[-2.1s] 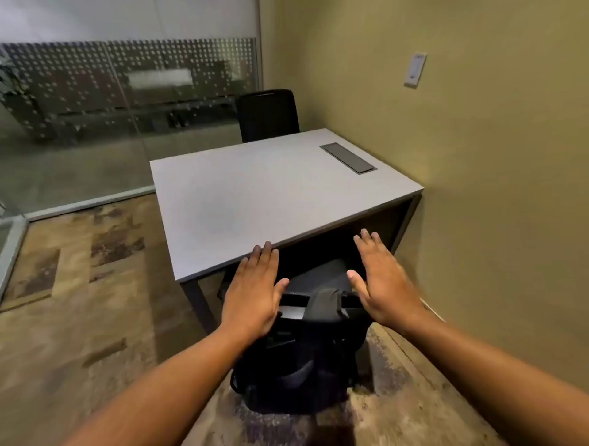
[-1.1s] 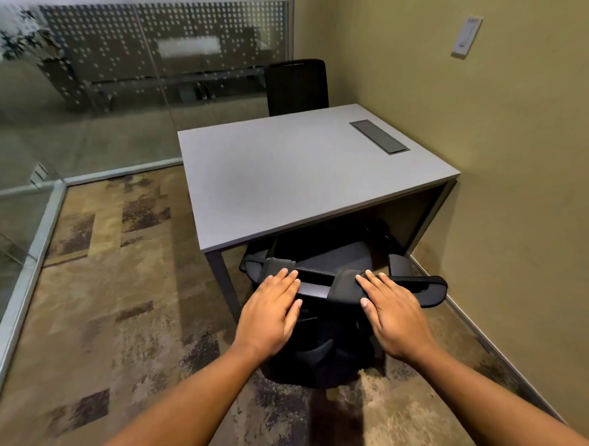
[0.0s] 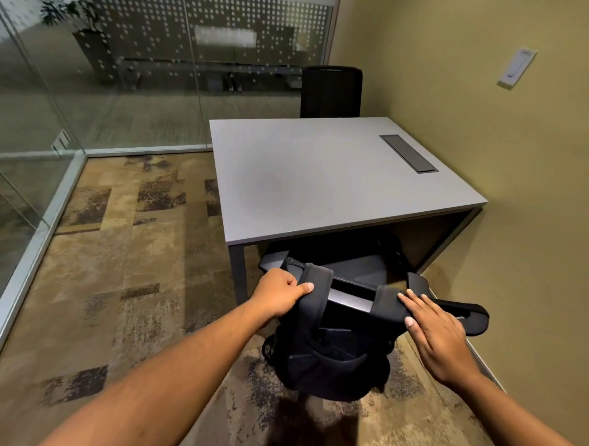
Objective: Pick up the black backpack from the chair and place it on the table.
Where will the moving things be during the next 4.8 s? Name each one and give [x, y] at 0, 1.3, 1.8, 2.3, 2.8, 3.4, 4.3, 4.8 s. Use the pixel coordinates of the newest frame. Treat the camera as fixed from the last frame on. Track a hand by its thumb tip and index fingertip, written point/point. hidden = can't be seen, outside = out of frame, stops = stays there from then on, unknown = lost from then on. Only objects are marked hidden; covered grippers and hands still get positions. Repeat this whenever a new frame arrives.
black backpack: [329, 351] [375, 394] [443, 423] [482, 443] outside outside outside outside
left hand: [311, 284]/[286, 292] [414, 342]/[375, 352] [588, 359]/[519, 364] outside outside/[585, 340] outside outside outside
right hand: [410, 317]/[402, 293] [451, 340]/[457, 341] [518, 362]/[513, 348] [552, 427]/[538, 391] outside outside outside outside

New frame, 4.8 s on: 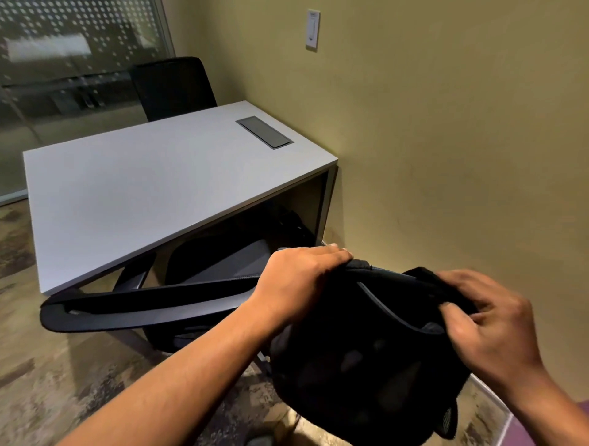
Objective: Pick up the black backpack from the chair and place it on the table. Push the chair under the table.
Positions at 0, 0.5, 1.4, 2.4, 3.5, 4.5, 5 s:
black backpack: [373, 359] [375, 267] [365, 186] [366, 102] [319, 96] [318, 101] [288, 143]
left hand: [333, 268]/[350, 254] [354, 221]/[365, 210] [334, 159]/[348, 146] [328, 72]/[333, 61] [320, 125]/[307, 124] [314, 131]/[302, 131] [325, 157]/[310, 150]
right hand: [448, 301]/[423, 278] [438, 252]/[421, 230] [398, 156]/[384, 152] [380, 62]/[369, 58] [325, 107]/[322, 104] [325, 123]/[319, 118] [338, 155]/[332, 139]

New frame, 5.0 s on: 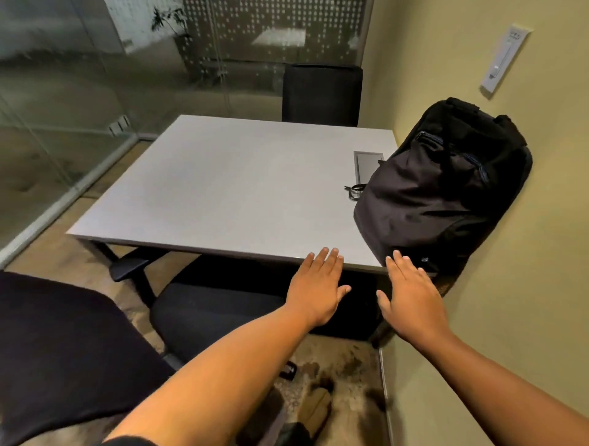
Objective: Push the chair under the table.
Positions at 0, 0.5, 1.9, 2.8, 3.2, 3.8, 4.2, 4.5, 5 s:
black office chair with armrests: [175, 326] [175, 326] outside outside outside outside [32, 311] [63, 311] [98, 314]
left hand: [347, 282]/[338, 253] [231, 327]/[225, 284] outside outside outside outside outside/[16, 284] outside/[34, 294] [33, 322]/[57, 304]
right hand: [378, 292]/[389, 259] [282, 330]/[296, 284] outside outside outside outside/[37, 341] [51, 345]/[98, 327] [89, 341]/[129, 324] [137, 331]/[167, 312]

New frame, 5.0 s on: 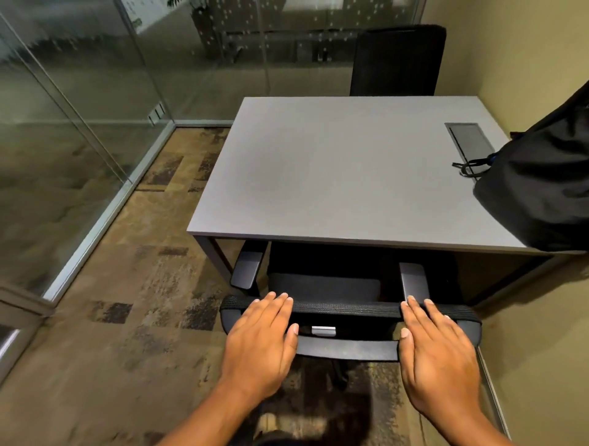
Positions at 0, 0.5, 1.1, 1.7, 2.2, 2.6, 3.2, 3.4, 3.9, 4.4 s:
black office chair with armrests: [345, 315] [335, 283] [346, 262] [349, 246] [349, 246] [349, 240] stops
left hand: [294, 326]/[289, 305] [293, 287]/[290, 273] [303, 255]/[298, 244] [305, 234]/[301, 227] [304, 230]/[301, 223] [306, 225]/[302, 216] [303, 218]/[300, 213] [303, 219]/[300, 213] [302, 220]/[301, 211] [308, 213]/[304, 195]
right hand: [405, 330]/[405, 309] [393, 296]/[395, 280] [395, 260]/[397, 249] [392, 242]/[393, 234] [392, 239]/[391, 231] [391, 230]/[390, 223] [388, 228]/[388, 221] [389, 228]/[388, 221] [388, 227]/[388, 219] [387, 223]/[388, 207]

